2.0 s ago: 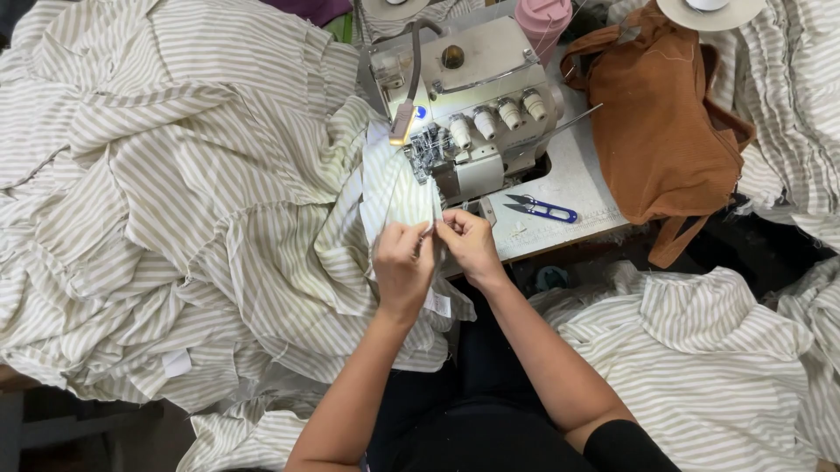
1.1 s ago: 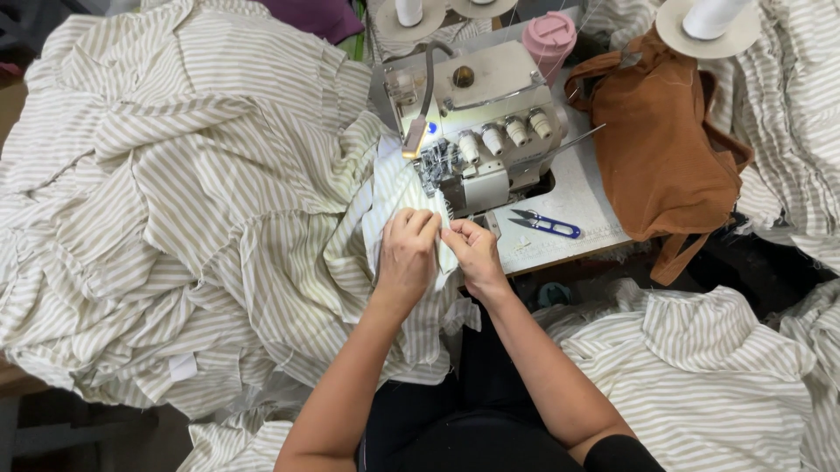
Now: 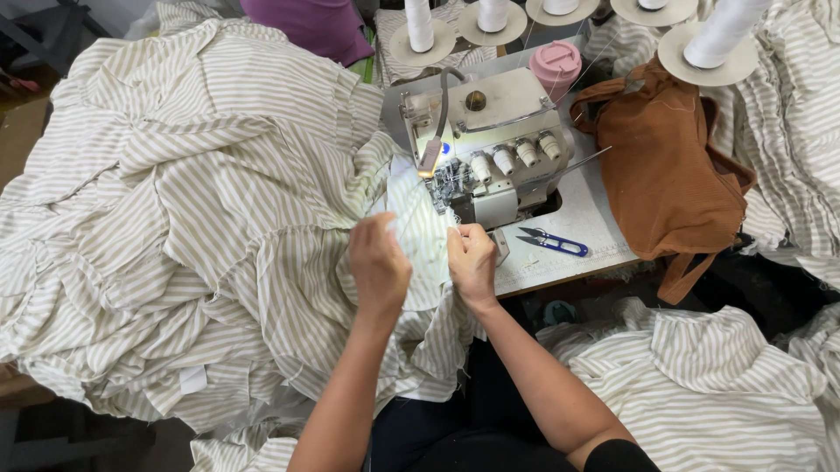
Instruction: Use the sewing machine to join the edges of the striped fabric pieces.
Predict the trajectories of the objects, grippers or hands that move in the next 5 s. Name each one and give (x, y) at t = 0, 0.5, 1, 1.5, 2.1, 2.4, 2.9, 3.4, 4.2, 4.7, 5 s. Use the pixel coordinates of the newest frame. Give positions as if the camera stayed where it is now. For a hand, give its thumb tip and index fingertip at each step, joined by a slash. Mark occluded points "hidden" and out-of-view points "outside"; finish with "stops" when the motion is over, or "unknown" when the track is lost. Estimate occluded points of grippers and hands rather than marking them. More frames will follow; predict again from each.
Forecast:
beige and white striped garment: (341, 262) (387, 276) (396, 274) (408, 271) (364, 259) (362, 261) (361, 261) (361, 267) (399, 278) (377, 283) (381, 278)
left hand: (386, 231)/(392, 215) (381, 228)/(384, 225) (411, 222)/(408, 218) (397, 240)/(393, 229) (440, 250)/(449, 240) (442, 240)/(445, 231) (433, 237)/(444, 226) (428, 236)/(440, 229) (395, 245)/(386, 226) (327, 281)/(329, 270) (365, 299)/(354, 279)
right hand: (451, 233)/(451, 235) (452, 235)/(454, 243) (453, 235)/(454, 241) (453, 234)/(453, 241) (456, 251)/(454, 252) (454, 243)/(452, 247) (458, 245)/(454, 249) (460, 243)/(457, 250) (449, 265)/(452, 272) (434, 306)/(429, 301) (470, 327)/(488, 327)

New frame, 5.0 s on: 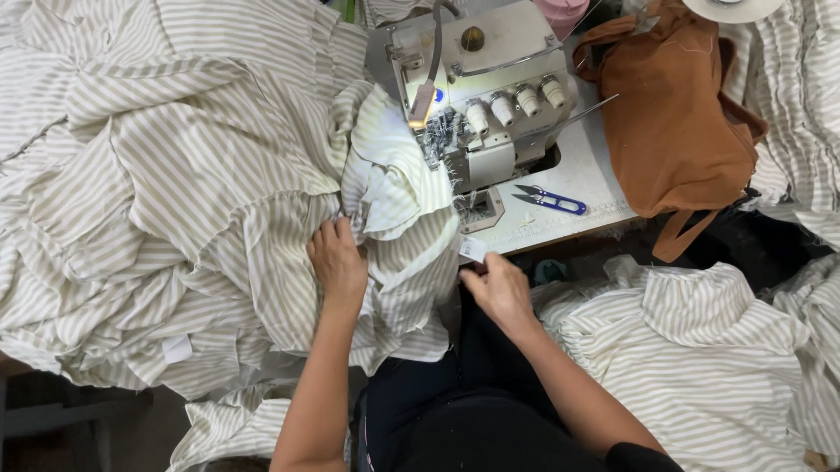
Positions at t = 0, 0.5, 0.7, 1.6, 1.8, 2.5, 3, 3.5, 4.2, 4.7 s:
beige and white striped garment: (373, 229) (352, 227) (350, 225) (347, 219) (351, 221) (351, 225) (350, 224) (350, 230) (366, 230) (373, 222)
left hand: (356, 251)/(344, 231) (440, 215)/(443, 196) (442, 207)/(447, 198) (418, 202)/(435, 183) (436, 203)/(449, 183) (439, 193)/(446, 176) (441, 197)/(449, 184) (440, 217)/(449, 191) (466, 320)/(464, 309) (452, 313)/(457, 308)
right hand: (465, 276)/(482, 276) (454, 206)/(458, 198) (461, 209)/(453, 207) (442, 194)/(445, 204) (446, 197)/(448, 209) (442, 198)/(447, 184) (439, 202)/(432, 187) (445, 218)/(446, 224) (460, 280)/(457, 278) (493, 267)/(492, 261)

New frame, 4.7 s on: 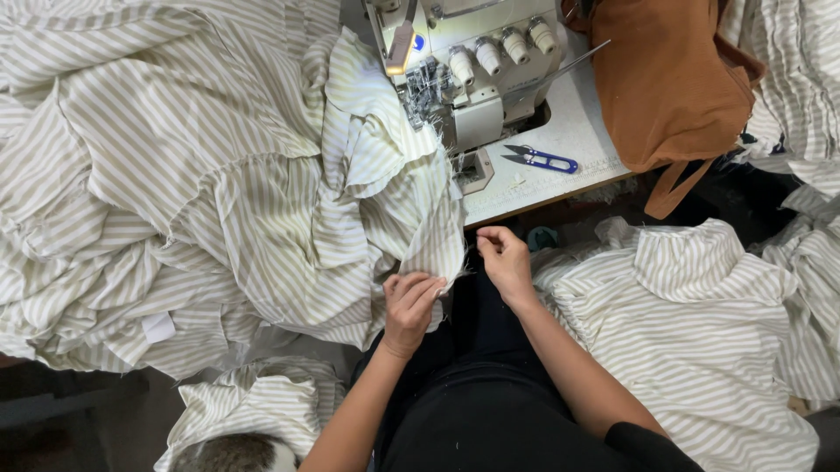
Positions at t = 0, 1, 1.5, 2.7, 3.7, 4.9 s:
beige and white striped garment: (354, 197) (361, 191) (359, 190) (363, 197) (363, 187) (337, 197)
left hand: (439, 287)/(445, 281) (469, 306)/(483, 299) (463, 303)/(480, 301) (462, 305)/(475, 307) (462, 304)/(464, 305) (449, 316)/(461, 328)
right hand: (480, 239)/(479, 233) (479, 291)/(470, 284) (486, 292)/(481, 284) (486, 302)/(482, 297) (480, 300)/(477, 286) (463, 211)/(457, 212)

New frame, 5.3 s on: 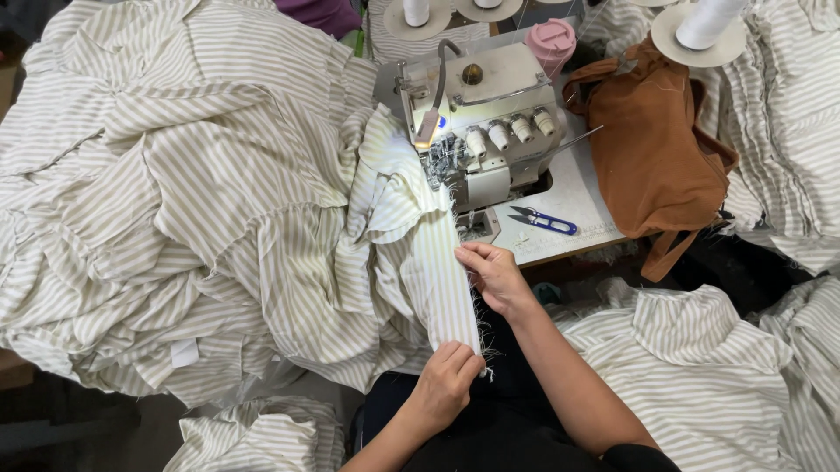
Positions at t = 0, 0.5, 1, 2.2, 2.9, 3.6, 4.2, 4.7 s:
beige and white striped garment: (367, 246) (366, 244) (365, 242) (374, 238) (364, 248) (354, 238) (350, 247) (358, 241)
left hand: (467, 356)/(477, 368) (450, 238)/(453, 247) (445, 226)/(449, 230) (363, 164)/(368, 163) (363, 143)/(368, 141) (430, 235)/(427, 239) (427, 226)/(426, 221) (448, 289)/(457, 301)
right hand: (456, 253)/(453, 249) (458, 256)/(456, 264) (464, 253)/(457, 262) (424, 258)/(419, 245) (455, 201)/(438, 203) (442, 242)/(438, 227) stops

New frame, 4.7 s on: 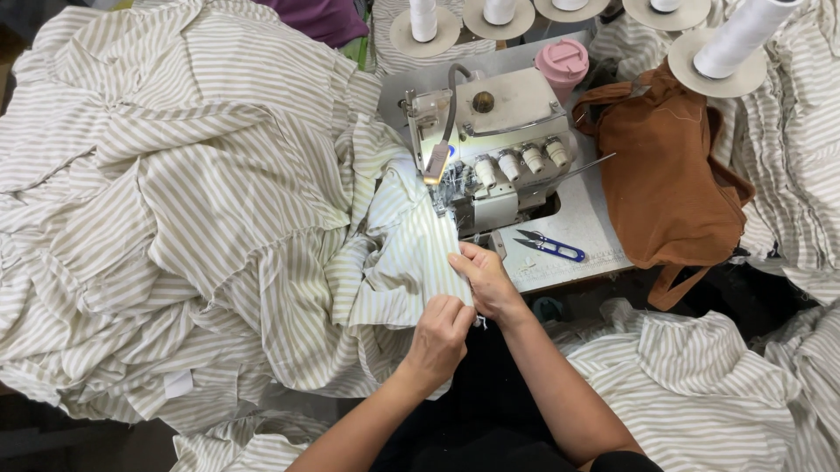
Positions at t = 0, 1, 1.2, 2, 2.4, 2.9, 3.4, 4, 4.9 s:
beige and white striped garment: (362, 260) (358, 256) (360, 253) (351, 258) (347, 262) (344, 255) (337, 251) stops
blue thread snips: (551, 246) (551, 246) (551, 246) (551, 246) (552, 246) (550, 259) (554, 254) (442, 226) (529, 242)
left hand: (455, 312)/(464, 324) (444, 226)/(452, 225) (444, 230)/(454, 221) (434, 229)/(440, 219) (420, 209)/(423, 204) (409, 192)/(408, 202) (404, 185)/(404, 200) (384, 192)/(393, 208) (418, 211)/(390, 210)
right hand: (449, 256)/(439, 249) (479, 232)/(477, 226) (468, 226)/(450, 217) (474, 232)/(454, 215) (539, 257)/(547, 249) (565, 268)/(568, 272) (552, 266)/(558, 261) (445, 235)/(455, 211) (520, 246)/(535, 231)

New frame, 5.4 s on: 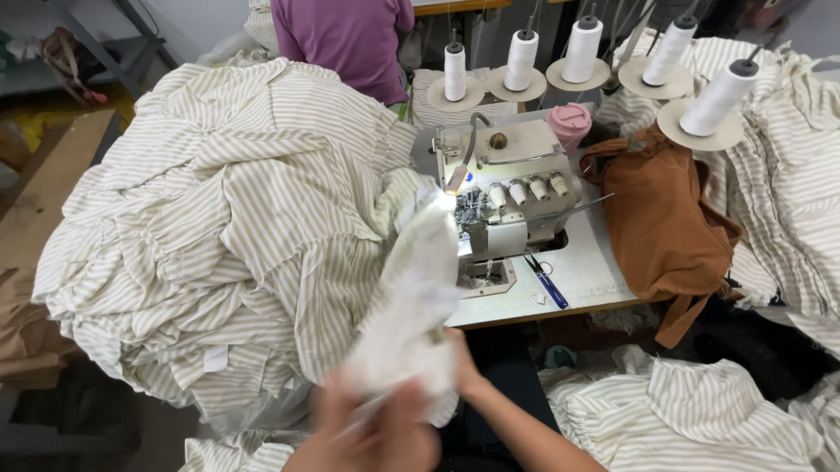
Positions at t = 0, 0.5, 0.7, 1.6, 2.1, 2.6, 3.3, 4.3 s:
beige and white striped garment: (387, 295) (514, 374) (412, 397) (443, 382) (453, 381) (462, 388) (473, 393) (477, 401)
left hand: (454, 349)/(455, 349) outside (51, 387)/(48, 396) (449, 270)/(419, 251) (446, 278)/(437, 270) (471, 333)/(477, 311) (480, 330)/(479, 324) (476, 337)/(482, 346)
right hand: (415, 346)/(416, 338) (384, 377)/(374, 368) (355, 349)/(340, 352) (479, 312)/(503, 289) (478, 327)/(477, 333) (490, 326)/(482, 323) (485, 323)/(490, 327) (483, 329)/(480, 329)

